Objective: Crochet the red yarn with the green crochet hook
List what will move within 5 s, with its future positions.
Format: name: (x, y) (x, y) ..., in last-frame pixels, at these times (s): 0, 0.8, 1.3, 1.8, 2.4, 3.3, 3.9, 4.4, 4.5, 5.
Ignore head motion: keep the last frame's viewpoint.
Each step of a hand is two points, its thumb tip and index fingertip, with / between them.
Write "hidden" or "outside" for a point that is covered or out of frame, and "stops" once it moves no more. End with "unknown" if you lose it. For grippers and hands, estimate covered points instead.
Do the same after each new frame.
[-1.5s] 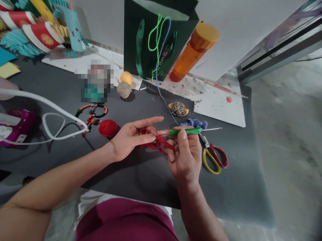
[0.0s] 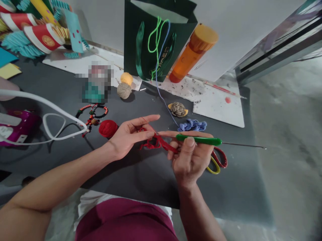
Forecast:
green crochet hook: (199, 141) (171, 156) (196, 136) (181, 139) (189, 142) (170, 130) (166, 119) (167, 122) (168, 124) (176, 141)
red crocheted yarn piece: (155, 141) (151, 142) (156, 140) (155, 142) (155, 142) (152, 142) (148, 139) (149, 140) (149, 140) (153, 144)
left hand: (157, 134)/(158, 118) (157, 134)/(159, 116) (156, 135)/(159, 117) (158, 135)/(159, 116) (157, 136)/(160, 118) (153, 129)/(156, 116) (146, 121)/(149, 109) (147, 124)/(151, 111) (148, 125)/(151, 112) (158, 137)/(162, 116)
right hand: (187, 137)/(183, 138) (157, 141)/(154, 137) (188, 134)/(183, 134) (168, 136)/(166, 134) (175, 139)/(173, 136) (158, 135)/(163, 126) (171, 131)/(179, 142) (174, 128)/(181, 140) (173, 129)/(179, 140) (161, 137)/(159, 136)

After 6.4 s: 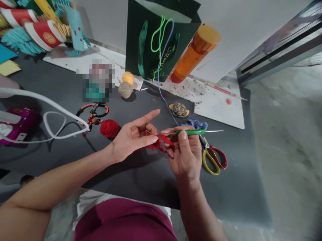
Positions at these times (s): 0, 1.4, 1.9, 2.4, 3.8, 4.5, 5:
green crochet hook: (191, 132) (200, 141) (201, 143) (201, 143) (182, 150) (185, 141) (184, 147)
left hand: (159, 138)/(161, 111) (159, 137)/(160, 113) (160, 137)/(160, 113) (159, 138)/(161, 115) (162, 141)/(164, 120) (161, 140)/(164, 118) (160, 139)/(162, 119)
right hand: (181, 128)/(176, 131) (180, 136)/(177, 134) (180, 137)/(179, 136) (180, 138)/(178, 137) (165, 142)/(163, 139) (170, 137)/(166, 134) (167, 140)/(166, 136)

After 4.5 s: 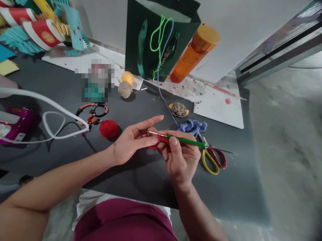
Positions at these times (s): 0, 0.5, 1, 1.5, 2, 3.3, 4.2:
green crochet hook: (186, 141) (184, 147) (193, 133) (191, 132) (199, 133) (185, 154) (177, 161)
left hand: (161, 140)/(164, 118) (160, 139)/(162, 119) (160, 140)/(164, 123) (162, 139)/(165, 117) (162, 139)/(165, 126) (161, 137)/(158, 112) (161, 139)/(159, 111)
right hand: (170, 137)/(166, 134) (167, 140)/(166, 136) (185, 131)/(176, 131) (183, 131)/(176, 131) (184, 132)/(180, 134) (165, 142)/(162, 138) (161, 141)/(159, 140)

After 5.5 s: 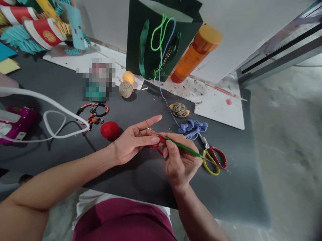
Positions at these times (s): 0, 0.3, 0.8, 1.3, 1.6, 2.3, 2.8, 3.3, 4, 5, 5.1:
green crochet hook: (184, 147) (198, 139) (185, 136) (194, 131) (199, 135) (177, 160) (198, 135) (177, 155) (195, 137) (188, 133) (189, 132)
red crocheted yarn piece: (159, 143) (160, 143) (161, 143) (160, 143) (160, 143) (153, 142) (157, 141) (152, 145) (157, 145) (160, 144) (160, 143)
right hand: (166, 140)/(165, 136) (182, 136)/(178, 134) (172, 134)/(169, 134) (185, 131)/(179, 132) (183, 134)/(180, 135) (158, 142)/(157, 138) (187, 134)/(180, 134) (159, 143)/(159, 138) (183, 136)/(177, 133) (179, 131)/(172, 132) (182, 129)/(174, 132)

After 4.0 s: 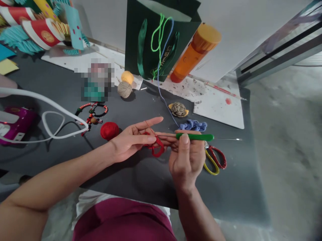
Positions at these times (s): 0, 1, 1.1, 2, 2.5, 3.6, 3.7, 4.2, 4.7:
green crochet hook: (194, 137) (186, 133) (188, 132) (192, 146) (192, 148) (201, 138) (202, 139) (202, 143) (199, 142)
left hand: (157, 139)/(161, 120) (160, 138)/(164, 121) (160, 137)/(164, 120) (161, 137)/(162, 120) (158, 138)/(162, 118) (157, 137)/(161, 114) stops
right hand: (181, 136)/(176, 133) (177, 131)/(171, 132) (181, 129)/(173, 132) (170, 140)/(166, 137) (173, 142)/(171, 136) (188, 135)/(183, 136) (187, 135)/(184, 135) (182, 139)/(180, 137) (180, 138)/(177, 136)

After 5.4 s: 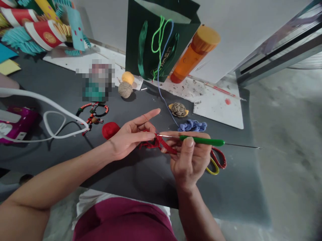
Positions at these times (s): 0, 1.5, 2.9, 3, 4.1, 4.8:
green crochet hook: (202, 141) (182, 153) (175, 158) (178, 149) (191, 132) (186, 131)
left hand: (157, 135)/(160, 112) (158, 141)/(161, 112) (159, 137)/(161, 115) (159, 138)/(162, 116) (157, 142)/(163, 118) (160, 140)/(163, 116)
right hand: (184, 138)/(182, 136) (164, 144)/(164, 140) (157, 143)/(160, 139) (161, 142)/(163, 138) (183, 132)/(174, 131) (178, 130)/(172, 131)

